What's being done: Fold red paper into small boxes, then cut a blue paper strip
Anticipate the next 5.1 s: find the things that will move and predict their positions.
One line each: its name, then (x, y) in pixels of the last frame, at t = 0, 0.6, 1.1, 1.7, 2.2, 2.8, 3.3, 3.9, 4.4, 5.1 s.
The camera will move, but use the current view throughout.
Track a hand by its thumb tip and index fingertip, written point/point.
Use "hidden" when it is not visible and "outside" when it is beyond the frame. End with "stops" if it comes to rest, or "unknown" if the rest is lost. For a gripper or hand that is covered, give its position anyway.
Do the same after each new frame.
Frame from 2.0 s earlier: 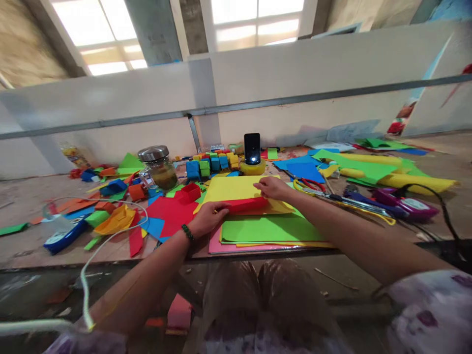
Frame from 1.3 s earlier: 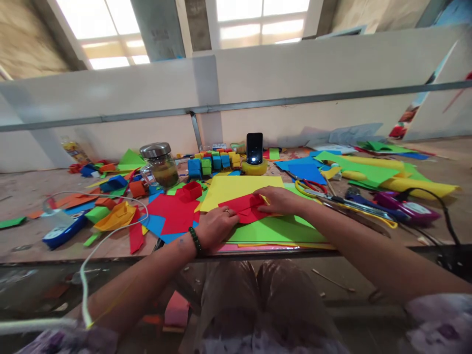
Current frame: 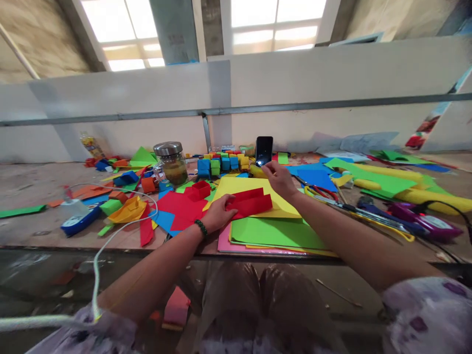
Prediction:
creased red paper sheet: (249, 203) (241, 200) (245, 203) (248, 207) (257, 206) (270, 228) (282, 236) (277, 267) (292, 290) (300, 299)
left hand: (235, 210)/(235, 199) (239, 220)/(243, 219) (222, 225)/(231, 221) (220, 220)/(229, 223) (252, 226)/(255, 202) (280, 245)/(293, 218) (266, 256)/(272, 252) (260, 282)/(269, 276) (272, 318)/(270, 318) (278, 353)/(278, 330)
right hand: (261, 170)/(260, 173) (244, 214)/(253, 214) (268, 211)/(269, 208) (268, 204)/(268, 198) (269, 200)/(273, 204) (293, 228)/(292, 223) (309, 266)/(303, 255) (303, 290)/(294, 283) (323, 319)/(309, 300) (335, 348)/(323, 337)

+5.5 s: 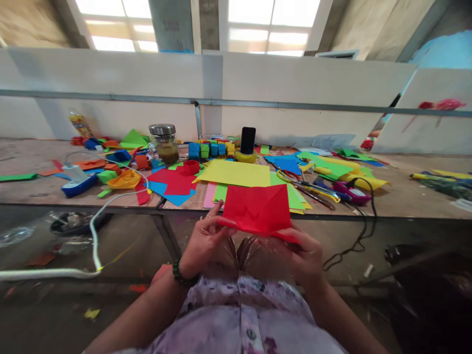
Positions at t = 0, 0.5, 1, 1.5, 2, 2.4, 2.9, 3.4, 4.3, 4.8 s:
creased red paper sheet: (257, 212) (256, 221) (254, 225) (255, 228) (254, 235) (256, 238) (257, 225) (239, 231) (241, 231) (246, 238)
left hand: (237, 230)/(236, 226) (239, 235)/(236, 229) (241, 227)/(239, 218) (240, 227)/(240, 221) (242, 231)/(246, 228) (241, 236)/(244, 234) (226, 207)/(239, 206) (231, 202)/(238, 201) (248, 235)/(254, 221) (260, 244)/(262, 251)
right hand: (269, 237)/(269, 240) (268, 234)/(269, 227) (267, 231)/(270, 212) (268, 229)/(265, 224) (269, 236)/(266, 222) (267, 236)/(263, 231) (271, 231)/(265, 222) (252, 249)/(245, 239) (267, 237)/(267, 234) (248, 240)/(250, 235)

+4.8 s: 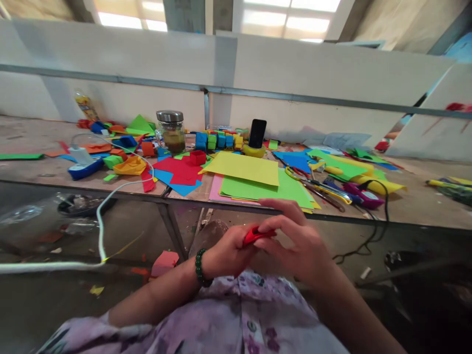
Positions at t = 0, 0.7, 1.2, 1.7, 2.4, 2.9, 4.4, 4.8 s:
creased red paper sheet: (255, 235) (265, 228) (262, 234) (264, 238) (263, 240) (268, 238) (266, 254) (267, 256)
left hand: (271, 242)/(271, 249) (261, 229)/(263, 226) (254, 235)/(260, 227) (257, 239)/(262, 234) (258, 237)/(264, 231) (256, 235)/(266, 239) (263, 237)/(271, 239) (263, 237)/(271, 238)
right hand: (258, 237)/(261, 232) (258, 232)/(263, 218) (267, 237)/(265, 232) (268, 238)/(266, 234) (266, 235)/(264, 233) (266, 236)/(261, 232) (267, 240)/(262, 244) (268, 239)/(264, 246)

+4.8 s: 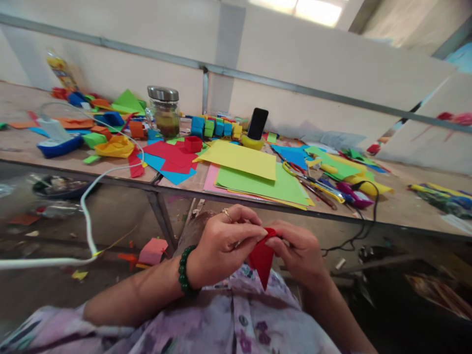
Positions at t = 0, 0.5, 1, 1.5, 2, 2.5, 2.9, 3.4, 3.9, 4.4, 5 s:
creased red paper sheet: (263, 253) (267, 248) (264, 244) (261, 247) (261, 248) (267, 231) (269, 232) (266, 236) (266, 241) (261, 214) (263, 201)
left hand: (261, 234)/(270, 235) (274, 249)/(266, 202) (261, 227)/(261, 235) (259, 223)/(247, 241) (260, 227)/(263, 230) (260, 229)/(266, 232) (264, 232)/(266, 232) (262, 232)/(265, 231) (263, 219)/(265, 238) (269, 208)/(258, 211) (263, 199)/(262, 211)
right hand: (265, 236)/(260, 241) (273, 228)/(269, 239) (272, 224)/(272, 240) (269, 225)/(269, 237) (272, 224)/(267, 227) (268, 229)/(265, 232) (267, 230)/(265, 231) (266, 231)/(264, 230) (276, 207)/(276, 209) (270, 182)/(270, 187) (276, 170)/(275, 178)

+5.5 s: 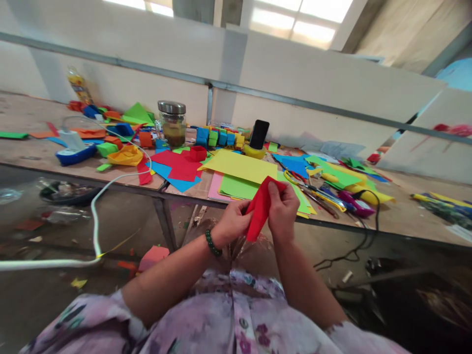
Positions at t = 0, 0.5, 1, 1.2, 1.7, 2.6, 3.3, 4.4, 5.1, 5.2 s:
creased red paper sheet: (262, 207) (267, 203) (274, 197) (268, 200) (259, 220) (261, 224) (267, 234) (258, 240) (264, 237) (264, 237)
left hand: (270, 216)/(261, 215) (268, 218)/(263, 222) (262, 210)/(262, 219) (251, 200)/(247, 207) (258, 223)/(252, 202) (247, 219)/(248, 221) (257, 226)/(250, 220) (245, 231)/(246, 241) (251, 232)/(262, 227) (251, 230)/(263, 227)
right hand: (272, 182)/(271, 188) (276, 178)/(277, 185) (291, 177)/(288, 183) (294, 185)/(293, 191) (257, 219)/(254, 219) (261, 222)/(259, 220) (272, 222)/(270, 220) (261, 229)/(254, 230) (271, 230)/(269, 229) (269, 230)/(267, 229)

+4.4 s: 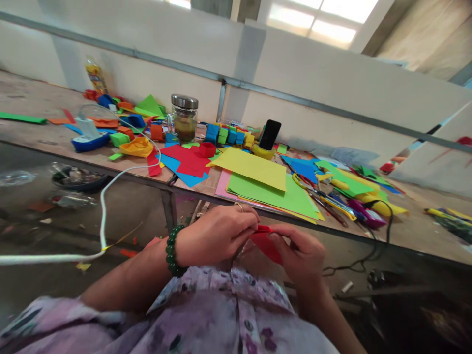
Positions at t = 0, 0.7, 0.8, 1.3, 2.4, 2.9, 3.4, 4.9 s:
creased red paper sheet: (267, 241) (274, 239) (273, 239) (269, 243) (271, 246) (273, 252) (276, 257) (273, 242)
left hand: (255, 231)/(255, 241) (261, 232)/(272, 228) (261, 231)/(273, 229) (267, 229)/(274, 230) (258, 228)/(275, 203) (259, 233)/(276, 201) (260, 235)/(277, 202) (286, 275)/(279, 216)
right hand: (270, 231)/(263, 230) (281, 233)/(279, 231) (278, 233)/(277, 231) (269, 233)/(268, 233) (268, 231)/(264, 231) (268, 233)/(265, 235) (268, 234)/(264, 235) (283, 243)/(284, 238)

